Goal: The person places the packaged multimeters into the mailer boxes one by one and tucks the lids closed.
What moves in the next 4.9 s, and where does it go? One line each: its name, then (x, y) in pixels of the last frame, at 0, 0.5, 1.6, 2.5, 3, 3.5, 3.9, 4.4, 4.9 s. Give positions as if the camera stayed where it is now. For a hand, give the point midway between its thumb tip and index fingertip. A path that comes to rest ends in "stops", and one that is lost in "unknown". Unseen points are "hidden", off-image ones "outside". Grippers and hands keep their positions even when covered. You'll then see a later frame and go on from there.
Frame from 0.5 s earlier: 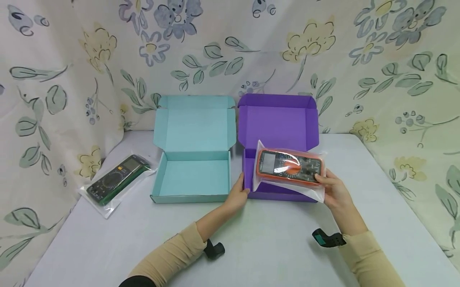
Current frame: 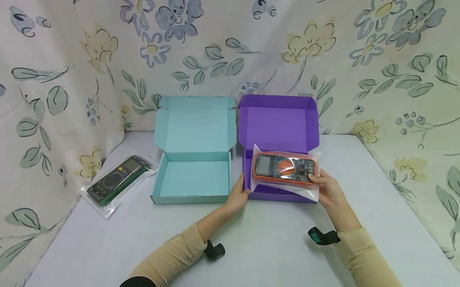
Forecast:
bagged orange multimeter: (285, 170) (281, 170) (277, 171) (276, 170) (275, 171) stops
right hand: (310, 170) (304, 168) (299, 169) (297, 169) (296, 170) (297, 171) stops

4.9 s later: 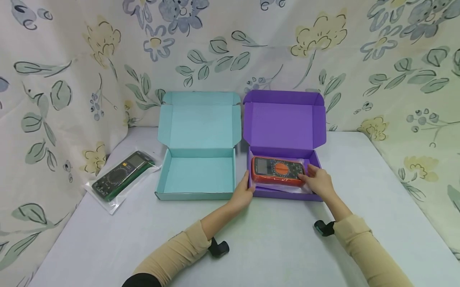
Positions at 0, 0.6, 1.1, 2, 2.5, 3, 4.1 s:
left hand: (250, 178) (250, 177) (243, 156) (242, 138) (243, 136) (244, 136) (247, 142)
right hand: (306, 170) (326, 157) (340, 153) (335, 141) (335, 139) (332, 138) (332, 145)

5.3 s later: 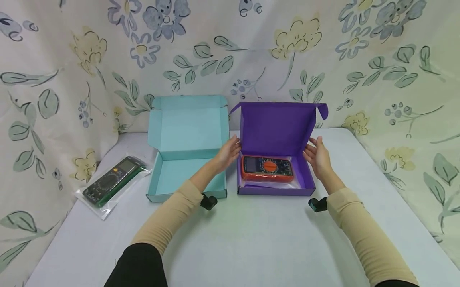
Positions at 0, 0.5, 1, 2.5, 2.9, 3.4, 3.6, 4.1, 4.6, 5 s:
purple mailer box: (275, 153) (276, 156) (276, 161) (274, 169) stops
left hand: (237, 138) (236, 141) (235, 142) (241, 155) (240, 156) (240, 158) (240, 159) (239, 174) (240, 181) (239, 184)
right hand: (317, 138) (321, 140) (319, 143) (314, 158) (312, 161) (309, 161) (311, 163) (318, 163) (315, 168) (315, 175)

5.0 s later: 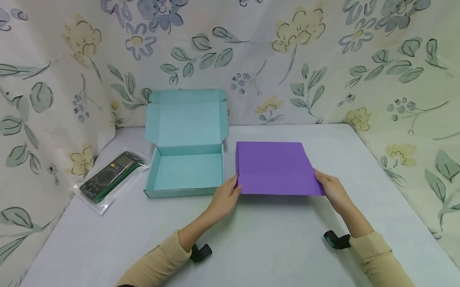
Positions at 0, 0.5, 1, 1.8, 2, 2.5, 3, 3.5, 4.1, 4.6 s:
right hand: (315, 171) (315, 176) (315, 176) (314, 176) (315, 176) (314, 177) (314, 179) (314, 188) stops

